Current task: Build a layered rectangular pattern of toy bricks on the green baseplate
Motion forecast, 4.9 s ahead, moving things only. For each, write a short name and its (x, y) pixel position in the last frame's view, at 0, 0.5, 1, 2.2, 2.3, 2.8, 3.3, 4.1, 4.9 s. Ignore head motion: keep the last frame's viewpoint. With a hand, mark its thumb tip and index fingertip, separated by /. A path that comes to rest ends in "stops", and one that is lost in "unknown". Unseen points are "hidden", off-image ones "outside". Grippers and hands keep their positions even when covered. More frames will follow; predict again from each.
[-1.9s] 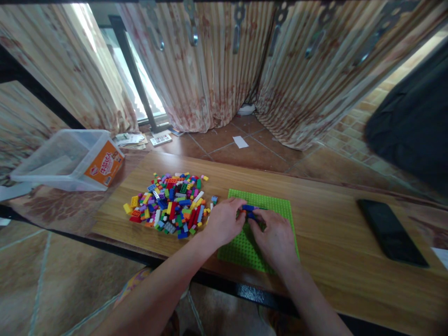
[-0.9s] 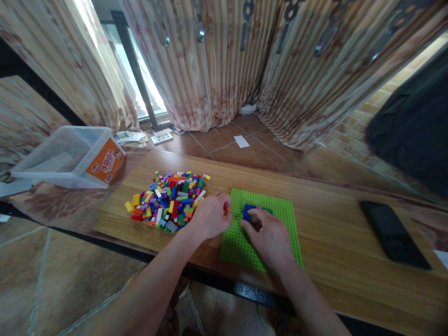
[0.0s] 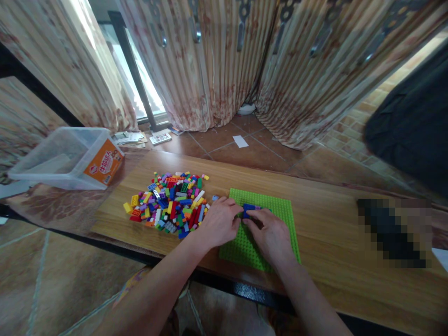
left hand: (238, 219)/(242, 215) (238, 219)/(242, 219) (237, 212)/(243, 205) (247, 215)/(248, 206) (248, 216)/(249, 206) (248, 216)/(247, 216) (248, 216)/(248, 213) (251, 219)/(247, 218) (184, 177)/(190, 174)
right hand: (246, 219)/(245, 215) (246, 219)/(243, 215) (268, 209)/(264, 204) (262, 212)/(254, 211) (257, 214)/(249, 212) (254, 216)/(247, 214) (256, 208)/(251, 211) (255, 209)/(254, 211) (225, 221)/(225, 216)

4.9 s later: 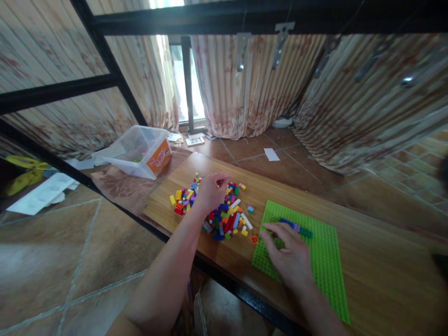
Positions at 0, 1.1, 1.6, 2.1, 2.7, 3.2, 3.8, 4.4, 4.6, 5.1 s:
light gray brick: hidden hidden hidden (226, 190) (289, 237) (282, 241) stops
left hand: (227, 181)/(231, 180) (197, 195)/(208, 186) (211, 201)/(220, 200) (224, 194)/(226, 195) (289, 237)/(290, 237) (266, 224)/(268, 228) (279, 236)/(286, 233) (282, 238)/(284, 230) (281, 238)/(281, 231) (281, 238)/(279, 233)
right hand: (264, 233)/(262, 228) (259, 237)/(255, 232) (259, 236)/(255, 233) (270, 233)/(263, 230) (288, 246)/(287, 233) (283, 248)/(281, 236) (285, 249)/(283, 239) stops

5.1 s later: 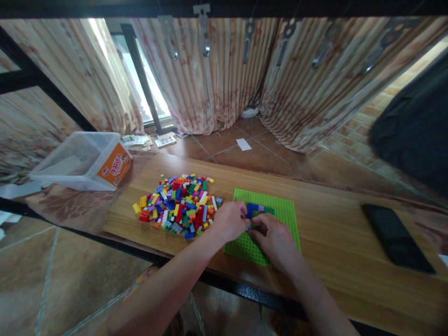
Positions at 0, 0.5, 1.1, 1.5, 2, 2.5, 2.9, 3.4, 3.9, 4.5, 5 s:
left hand: (248, 223)/(247, 218) (245, 214)/(246, 218) (246, 214)/(249, 219) (244, 214)/(249, 219) (246, 213)/(247, 218) (247, 209)/(246, 214) (248, 209)/(246, 217) (245, 220)/(243, 228) (244, 222)/(246, 227) (245, 221)/(246, 227) (209, 200)/(212, 200)
right hand: (252, 231)/(251, 226) (259, 222)/(255, 221) (256, 220)/(251, 222) (255, 220)/(250, 223) (258, 219)/(252, 216) (258, 217)/(250, 214) (257, 216)/(248, 218) (256, 219)/(251, 214) (255, 220)/(250, 214) (256, 219)/(252, 215) (263, 214)/(259, 211)

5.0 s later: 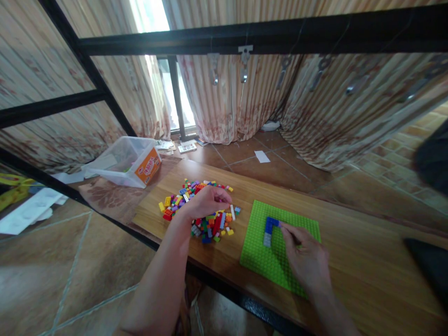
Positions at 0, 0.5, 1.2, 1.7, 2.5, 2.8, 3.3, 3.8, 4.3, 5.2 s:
small orange brick: hidden hidden (283, 237) (283, 246) (276, 245) stops
left hand: (230, 207)/(232, 208) (229, 218)/(233, 220) (284, 239)/(287, 239) (262, 228)/(269, 226) (275, 241)/(269, 228) (276, 244)/(268, 227) (273, 245)/(268, 222) (274, 241)/(268, 222) (271, 238)/(266, 221) (269, 243)/(270, 224)
right hand: (284, 230)/(279, 226) (288, 229)/(282, 226) (285, 239)/(280, 231) (283, 250)/(279, 246) (277, 249)/(274, 247) (276, 248)/(272, 242) (278, 248)/(276, 240) (316, 231)/(318, 228) (316, 229)/(317, 227) (276, 247)/(272, 246)

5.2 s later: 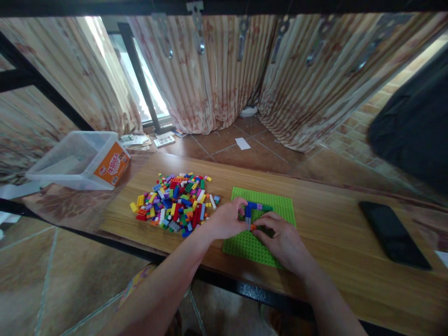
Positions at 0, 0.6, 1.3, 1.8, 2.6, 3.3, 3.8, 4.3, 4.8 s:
blue rectangular brick: hidden hidden hidden hidden (264, 213) (261, 229) stops
left hand: (248, 226)/(248, 209) (248, 228)/(248, 209) (216, 195)/(219, 195) (171, 201)/(175, 191) (265, 221)/(263, 209) (246, 217)/(251, 216) (254, 223)/(258, 222) (261, 229)/(260, 231) (259, 228)/(257, 232)
right hand: (254, 229)/(251, 229) (254, 229)/(250, 230) (255, 232)/(254, 228) (255, 226)/(254, 226) (264, 221)/(260, 215) (264, 233)/(258, 227) stops

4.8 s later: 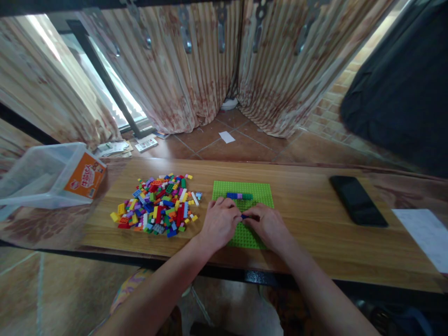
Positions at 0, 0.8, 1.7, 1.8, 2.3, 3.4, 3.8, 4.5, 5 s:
left hand: (241, 218)/(240, 221) (239, 217)/(242, 213) (233, 222)/(236, 216) (235, 223)/(238, 219) (235, 225)/(240, 219) (234, 225)/(240, 222) (192, 187)/(198, 182) (167, 187)/(174, 187) (170, 192)/(180, 192)
right hand: (245, 220)/(240, 218) (267, 200)/(264, 201) (247, 214)/(243, 216) (247, 214)/(243, 216) (247, 214)/(243, 216) (256, 202)/(254, 203) (258, 198)/(257, 198) (248, 203)/(250, 207) (245, 202)/(249, 206)

